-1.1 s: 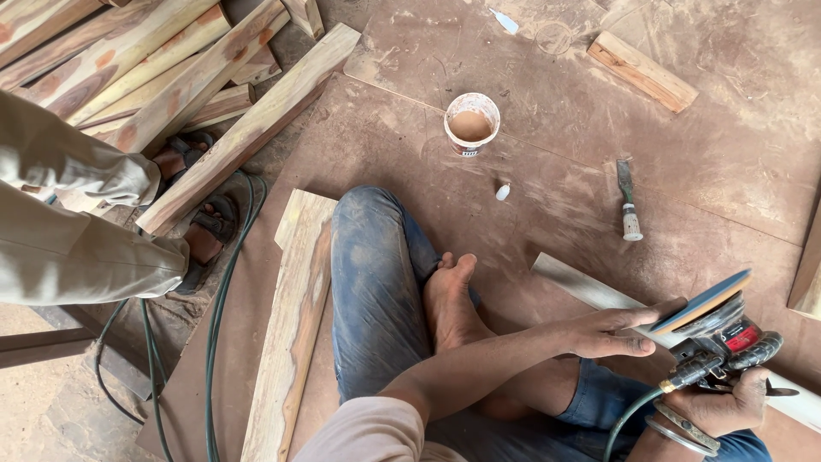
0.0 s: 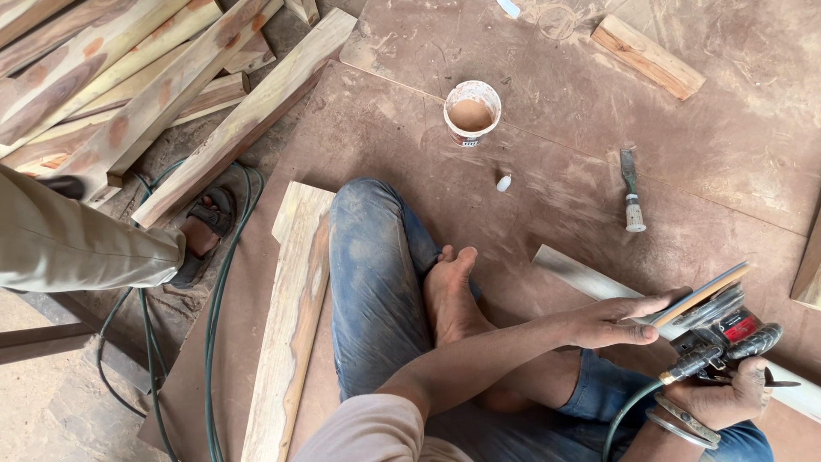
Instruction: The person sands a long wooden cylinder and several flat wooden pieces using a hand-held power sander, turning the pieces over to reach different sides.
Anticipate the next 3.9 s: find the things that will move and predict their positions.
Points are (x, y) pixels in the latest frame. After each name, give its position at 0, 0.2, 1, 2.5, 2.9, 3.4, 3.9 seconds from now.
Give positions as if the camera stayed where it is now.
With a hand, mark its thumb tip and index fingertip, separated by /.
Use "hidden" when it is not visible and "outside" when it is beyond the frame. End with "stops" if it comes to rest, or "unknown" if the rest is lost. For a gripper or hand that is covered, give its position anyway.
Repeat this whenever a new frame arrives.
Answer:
power sander with blue disc: (718, 323) (717, 323) (710, 321) (693, 328) (699, 335) (703, 338) (707, 342)
left hand: (653, 333)/(685, 295) (654, 331)/(684, 293) (653, 322)/(679, 289) (668, 357)/(667, 312) (665, 349)/(668, 320) (670, 357)/(671, 320) (658, 355)/(664, 328)
right hand: (760, 367)/(746, 333) (754, 365)/(743, 331) (741, 360)/(733, 338) (696, 360)/(701, 341) (702, 367)/(695, 347) (699, 368)/(712, 351) (710, 374)/(706, 354)

